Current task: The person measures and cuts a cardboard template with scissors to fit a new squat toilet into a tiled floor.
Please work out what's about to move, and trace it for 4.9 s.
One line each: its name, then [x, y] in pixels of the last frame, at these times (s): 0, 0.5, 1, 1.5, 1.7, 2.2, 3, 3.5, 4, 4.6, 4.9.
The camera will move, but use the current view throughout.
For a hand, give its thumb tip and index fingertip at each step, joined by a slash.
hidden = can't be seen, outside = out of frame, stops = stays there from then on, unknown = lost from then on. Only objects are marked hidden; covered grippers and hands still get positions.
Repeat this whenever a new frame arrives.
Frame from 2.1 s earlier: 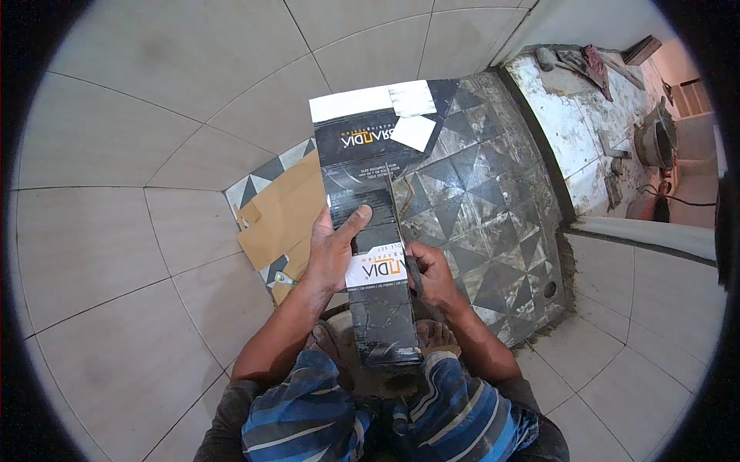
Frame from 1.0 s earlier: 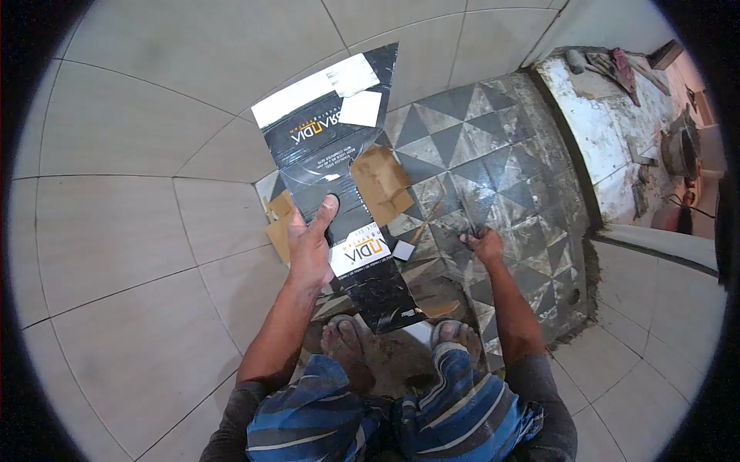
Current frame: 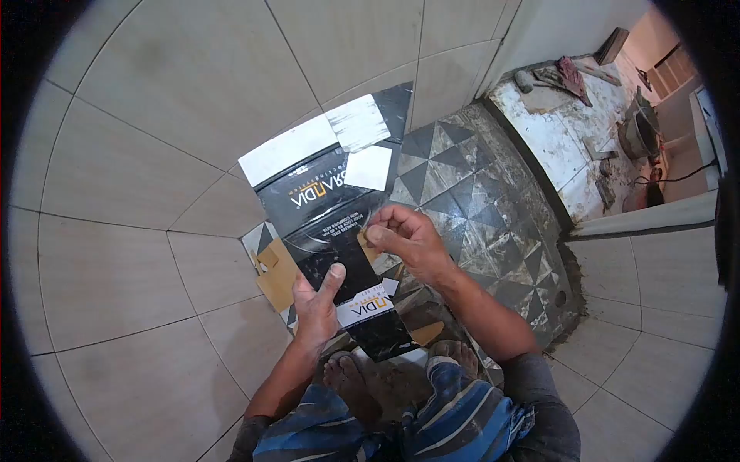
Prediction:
cardboard template with black printed side: [343, 245] [322, 247] [305, 249] [475, 294] [495, 314] [475, 338] [483, 348] stops
left hand: [338, 267]/[324, 242] [323, 274]/[316, 249] [305, 272]/[296, 244] [326, 218]/[385, 228] [411, 296]/[422, 272] [415, 305]/[423, 290] [428, 315]/[439, 299] [428, 319]/[441, 301] [422, 320]/[434, 299] [425, 340]/[438, 305] [424, 338]/[434, 307]
right hand: [374, 232]/[371, 230] [348, 230]/[350, 242] [340, 299]/[336, 272] [517, 352]/[518, 320] [521, 367]/[536, 338] [496, 373]/[503, 381] [505, 383]/[509, 386] [502, 384]/[505, 386] [499, 386]/[504, 390] [494, 392]/[509, 390] [497, 387]/[509, 388]

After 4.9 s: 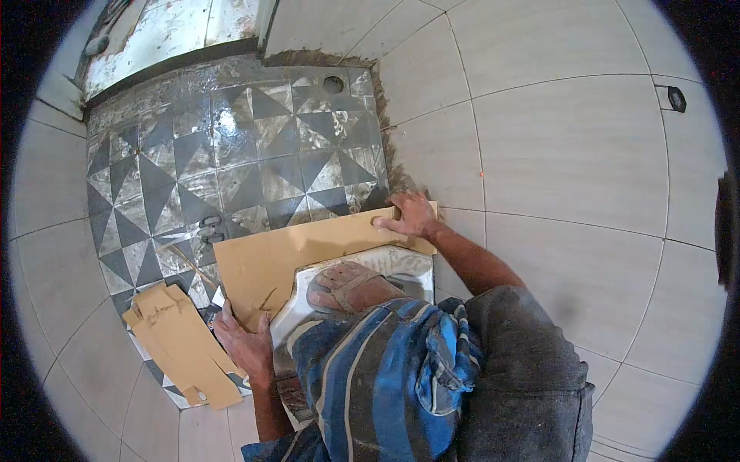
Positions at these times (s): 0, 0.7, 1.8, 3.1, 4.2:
cardboard template with black printed side: [314, 241] [318, 242] [299, 247] [312, 242] [314, 240]
right hand: [377, 229]/[393, 206] [390, 227]/[417, 203] unknown

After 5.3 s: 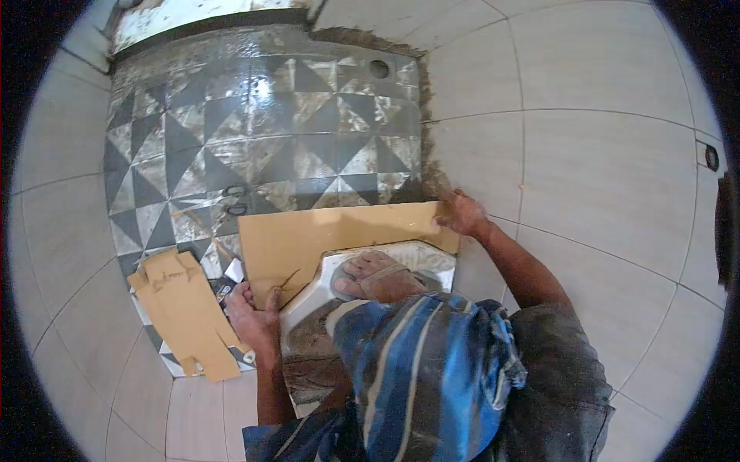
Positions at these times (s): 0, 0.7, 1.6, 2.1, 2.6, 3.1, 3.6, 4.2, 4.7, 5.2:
cardboard template with black printed side: [339, 228] [337, 230] [343, 228] [343, 227] [340, 209] [196, 279] [173, 346] [167, 346] [166, 350] [163, 356]
left hand: [274, 293]/[246, 287] [274, 294]/[248, 287] [275, 294]/[249, 287] [273, 295]/[248, 286] [247, 292]/[232, 290] [158, 365]/[156, 354] [209, 371]/[204, 349] [223, 352]/[218, 333] [220, 358]/[215, 350] [218, 361]/[209, 355]
right hand: [434, 224]/[445, 200] [435, 224]/[444, 202] [435, 224]/[442, 203] [436, 226]/[442, 202] [437, 161]/[448, 160] [260, 227]/[271, 236] [241, 320]/[250, 322] [218, 314]/[230, 312] [232, 219]/[225, 195] [229, 210]/[226, 195]

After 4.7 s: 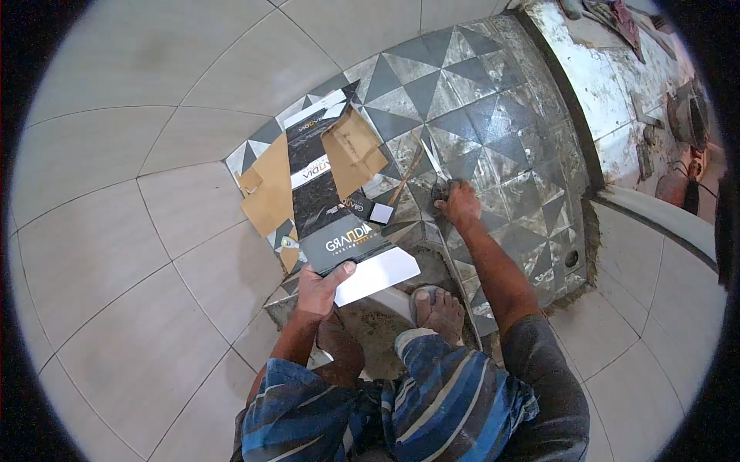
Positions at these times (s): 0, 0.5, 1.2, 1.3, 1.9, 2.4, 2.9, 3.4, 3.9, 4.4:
cardboard template with black printed side: [316, 191] [310, 190] [284, 200] [283, 200] [283, 201] [284, 201] [284, 201] [284, 202] [284, 202] [292, 200]
black-handled scissors: [439, 176] [438, 176] [405, 284] [403, 284] [402, 285] stops
left hand: [350, 265]/[346, 251] [345, 264]/[339, 247] [313, 267]/[311, 249] [313, 267]/[310, 250] [311, 268]/[310, 251] [312, 268]/[310, 250] [312, 268]/[310, 249] stops
right hand: [438, 202]/[454, 187] [446, 198]/[456, 190] [407, 323]/[410, 304] [403, 324]/[405, 305] [402, 321]/[401, 308] [403, 322]/[403, 307] [403, 322]/[404, 310] [401, 323]/[404, 313] stops

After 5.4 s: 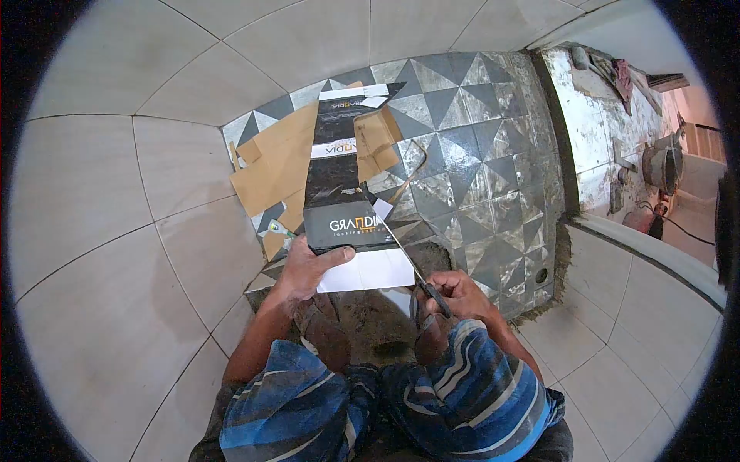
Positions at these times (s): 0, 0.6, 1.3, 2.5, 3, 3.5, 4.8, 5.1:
cardboard template with black printed side: [334, 171] [337, 171] [338, 171] [340, 169] [346, 168] [340, 156] [469, 286] [475, 300]
black-handled scissors: [420, 277] [418, 274] [421, 273] [422, 265] [446, 182] stops
left hand: [351, 254]/[347, 232] [352, 254]/[350, 235] [353, 253]/[351, 235] [355, 252]/[353, 233] [351, 241]/[350, 230] [328, 246]/[338, 244] [384, 236]/[387, 230] [404, 249]/[405, 242]
right hand: [422, 305]/[428, 303] [421, 303]/[433, 297] [419, 301]/[428, 299] [419, 290]/[427, 292] [448, 194]/[460, 189] [438, 193]/[447, 185] [486, 342]/[489, 339] [493, 357]/[493, 353]

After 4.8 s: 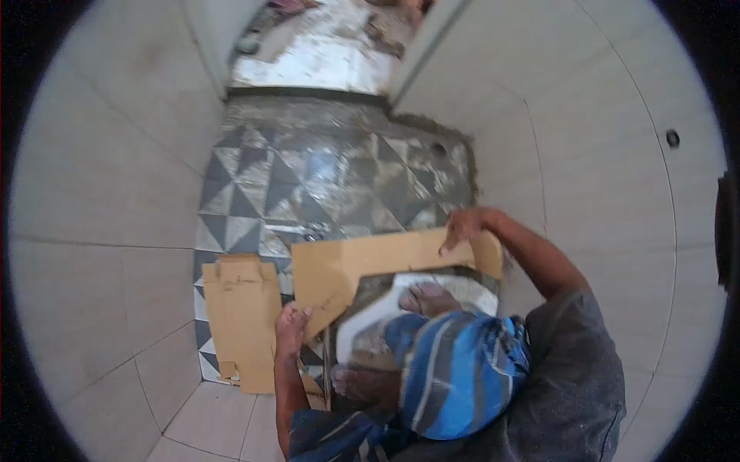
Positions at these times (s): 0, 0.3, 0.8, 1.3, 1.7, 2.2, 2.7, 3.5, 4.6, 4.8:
cardboard template with black printed side: [382, 254] [405, 248] [416, 253] [417, 256] [418, 257] [420, 257] [409, 256] [411, 257] [419, 255] [418, 256]
left hand: [309, 312]/[307, 306] [325, 301]/[322, 296] [338, 303]/[334, 296] [340, 301]/[333, 287] [341, 302]/[334, 289] [348, 311]/[333, 296] [348, 313]/[332, 299] [266, 308]/[252, 288] [359, 295]/[335, 274] [360, 294]/[336, 276]
right hand: [446, 253]/[451, 244] [480, 239]/[478, 236] [485, 245]/[478, 245] [488, 256]/[484, 251] [484, 262]/[482, 250] [480, 264]/[477, 252] [471, 263]/[466, 251] [488, 271]/[486, 251] stops

